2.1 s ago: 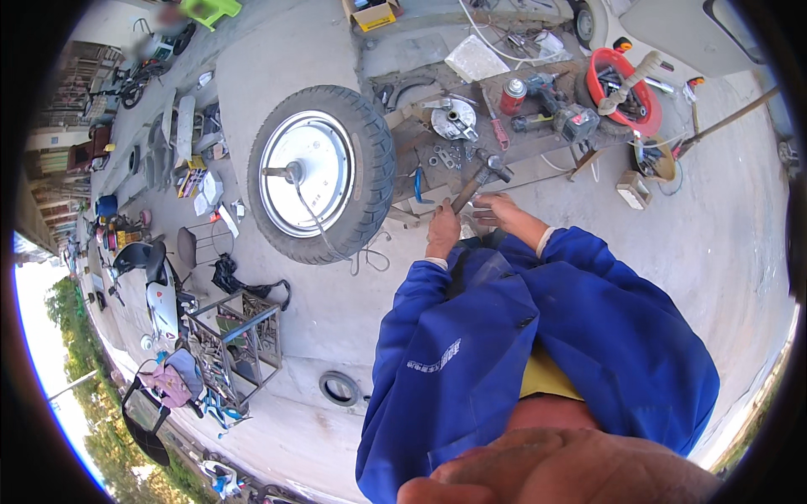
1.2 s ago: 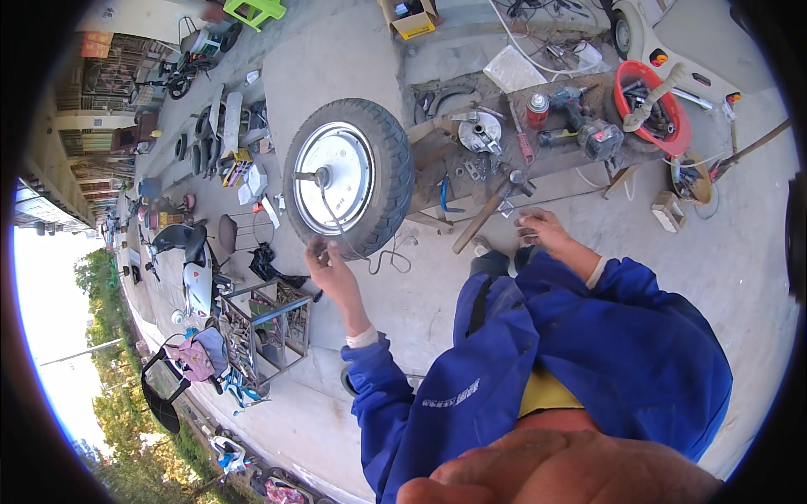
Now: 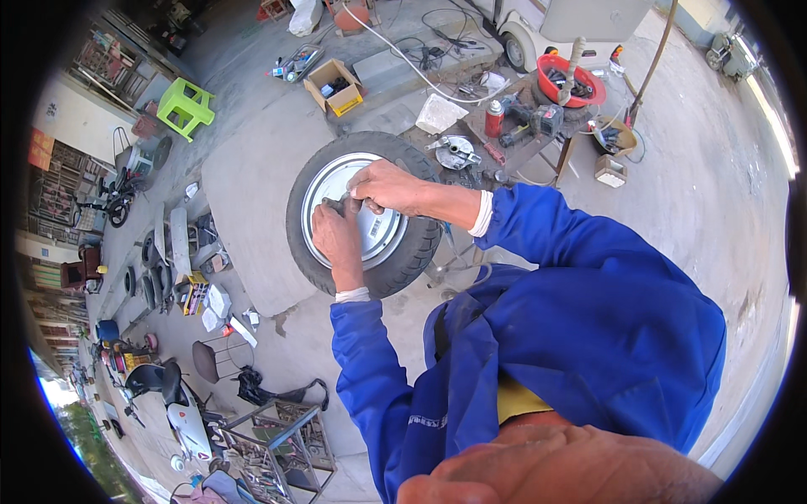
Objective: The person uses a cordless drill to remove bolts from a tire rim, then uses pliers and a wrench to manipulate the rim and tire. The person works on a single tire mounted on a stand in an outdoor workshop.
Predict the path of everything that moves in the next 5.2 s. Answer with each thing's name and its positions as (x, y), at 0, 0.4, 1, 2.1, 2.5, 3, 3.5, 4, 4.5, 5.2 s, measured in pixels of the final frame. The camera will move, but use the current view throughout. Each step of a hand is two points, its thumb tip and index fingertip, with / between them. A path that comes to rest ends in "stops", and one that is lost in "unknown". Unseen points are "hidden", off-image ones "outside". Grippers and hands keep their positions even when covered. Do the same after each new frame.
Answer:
hub-motor wheel with black tire: (361, 214) (366, 218) (358, 233) (365, 223) (366, 223) (369, 217) (367, 218) (366, 213) (364, 198) (365, 200)
left hand: (349, 202)/(331, 207) (336, 209)/(324, 212) (308, 214)/(299, 219) (349, 225)/(334, 207) (351, 223)/(341, 205) (357, 216)/(335, 211) (347, 231)/(336, 208) (344, 235)/(332, 211) (352, 228)/(327, 216) (350, 222)/(324, 230)
right hand: (355, 196)/(351, 203) (327, 207)/(314, 204) (312, 205)/(305, 211) (360, 218)/(344, 204) (363, 216)/(348, 206) (358, 208)/(338, 205) (370, 203)/(357, 191) (381, 201)/(379, 190) (381, 211)/(379, 197) (381, 211)/(382, 201)

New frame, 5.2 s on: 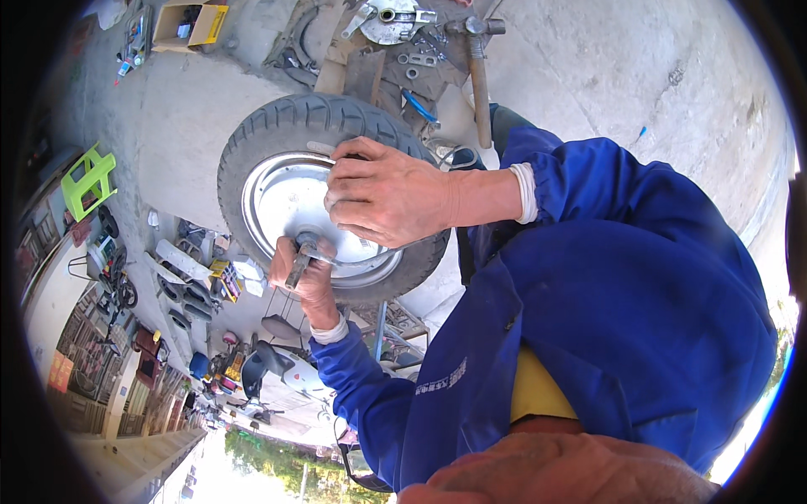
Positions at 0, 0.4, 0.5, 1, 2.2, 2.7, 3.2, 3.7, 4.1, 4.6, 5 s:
left hand: (321, 228)/(301, 250) (320, 222)/(300, 243) (326, 229)/(298, 240) (382, 256)/(343, 265) (383, 265)/(368, 258) (381, 268)/(370, 260) (349, 273)/(343, 265) (342, 280)/(338, 263) (343, 280)/(339, 264) (345, 285)/(339, 269) (347, 286)/(342, 269)
right hand: (353, 225)/(345, 217) (348, 217)/(342, 206) (349, 219)/(331, 206) (336, 221)/(302, 219) (352, 202)/(308, 209) (347, 191)/(302, 195) (389, 175)/(366, 146) (386, 166)/(369, 155) (381, 166)/(365, 157) (374, 170)/(359, 165) (366, 170)/(349, 163)

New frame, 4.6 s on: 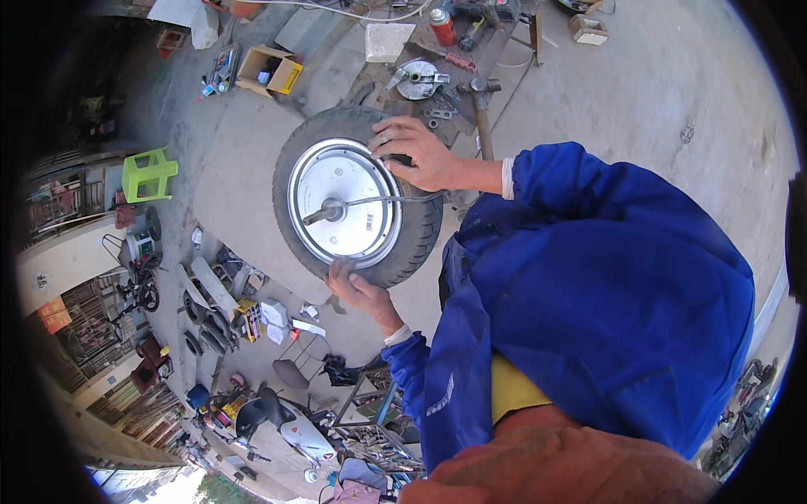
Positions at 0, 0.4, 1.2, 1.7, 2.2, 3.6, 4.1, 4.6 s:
hub-motor wheel with black tire: (356, 199) (357, 196) (357, 196) (356, 197) (352, 198) (354, 295) hidden hidden
left hand: (353, 272)/(352, 263) (355, 274)/(354, 264) (358, 277)/(355, 267) (361, 275)/(358, 263) (362, 272)/(359, 260) (519, 335)/(521, 333) (583, 302)/(585, 297) (560, 358)/(559, 351)
right hand: (390, 164)/(379, 157) (384, 162)/(373, 155) (381, 157)/(369, 153) (384, 153)/(372, 149) (385, 148)/(374, 146) (399, 300)/(389, 309) (412, 292)/(411, 292) (389, 340)/(388, 337)

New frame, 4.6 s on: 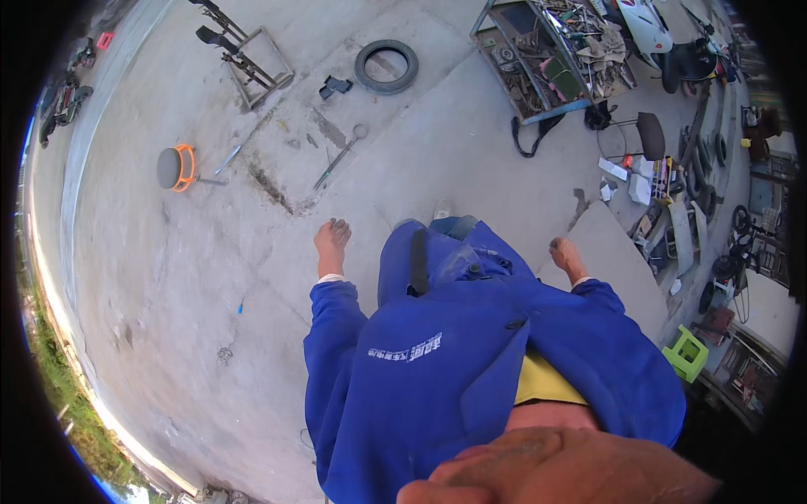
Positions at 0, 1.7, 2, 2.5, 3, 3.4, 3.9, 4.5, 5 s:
long ring-jawed iron tongs: (342, 154) (342, 154) (342, 154) (353, 152) (360, 156) (358, 147) (326, 133) (269, 103) (274, 101)
green-handled screwdriver: hidden (330, 170) (320, 148) hidden hidden hidden hidden hidden hidden
small metal pliers: (311, 140) (311, 140) (315, 136) (346, 150) (352, 148) (348, 143) (308, 137) (258, 106) (264, 120)
left hand: (336, 221)/(338, 219) (334, 173)/(329, 173) (321, 152)/(315, 155) (351, 170)/(345, 166) (354, 171)/(352, 166) (360, 171)/(353, 167) (333, 175)/(325, 175) (292, 152)/(281, 154) (298, 161)/(300, 163)
right hand: (551, 250)/(551, 248) (380, 157)/(377, 161) (371, 143)/(367, 147) (371, 142)/(368, 147) (375, 142)/(373, 147) (380, 154)/(392, 160) (336, 147)/(336, 143) (282, 119)/(275, 141) (268, 140)/(275, 151)

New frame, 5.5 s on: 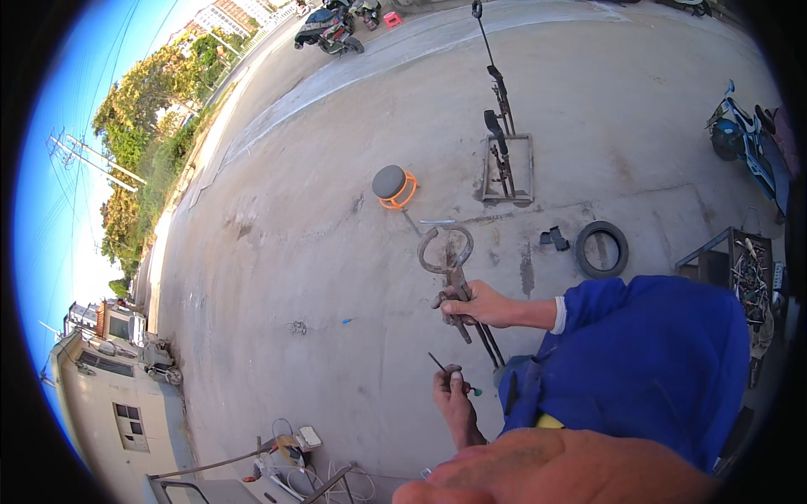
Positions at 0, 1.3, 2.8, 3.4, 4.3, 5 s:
long ring-jawed iron tongs: (459, 285) (310, 431) (257, 458) (243, 449) (326, 356) (312, 359)
green-handled screwdriver: (451, 375) (361, 477) (286, 478) (266, 468) (327, 462) hidden
small metal pliers: (455, 318) (335, 451) (284, 470) (266, 460) hidden (328, 361)
left hand: (456, 374)/(457, 369) (367, 479)/(358, 477) (286, 468)/(282, 477) (261, 460)/(261, 464) (322, 463)/(323, 463) (346, 481)/(344, 476)
right hand: (441, 305)/(442, 314) (307, 439)/(315, 444) (263, 467)/(272, 468) (249, 457)/(254, 456) (328, 364)/(333, 358) (315, 366)/(316, 366)

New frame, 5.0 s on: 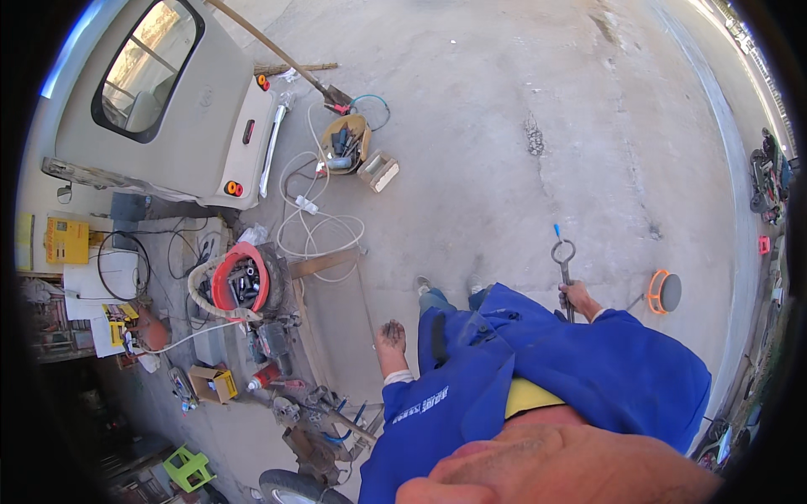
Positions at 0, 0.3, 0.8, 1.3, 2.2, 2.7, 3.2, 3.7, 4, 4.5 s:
long ring-jawed iron tongs: (566, 277) (509, 227) (370, 387) (360, 503) outside outside outside stops
small metal pliers: (564, 302) (516, 241) (410, 386) hidden hidden hidden hidden hidden hidden hidden
left hand: (379, 327)/(385, 321) (404, 398)/(406, 390) (406, 390)/(401, 376) (370, 496)/(370, 489) outside outside outside stops
right hand: (559, 285)/(561, 290) (505, 230)/(510, 235) (411, 373)/(419, 373) (368, 490)/(374, 482) (365, 494)/(368, 493) (375, 503)/(380, 500) outside stops

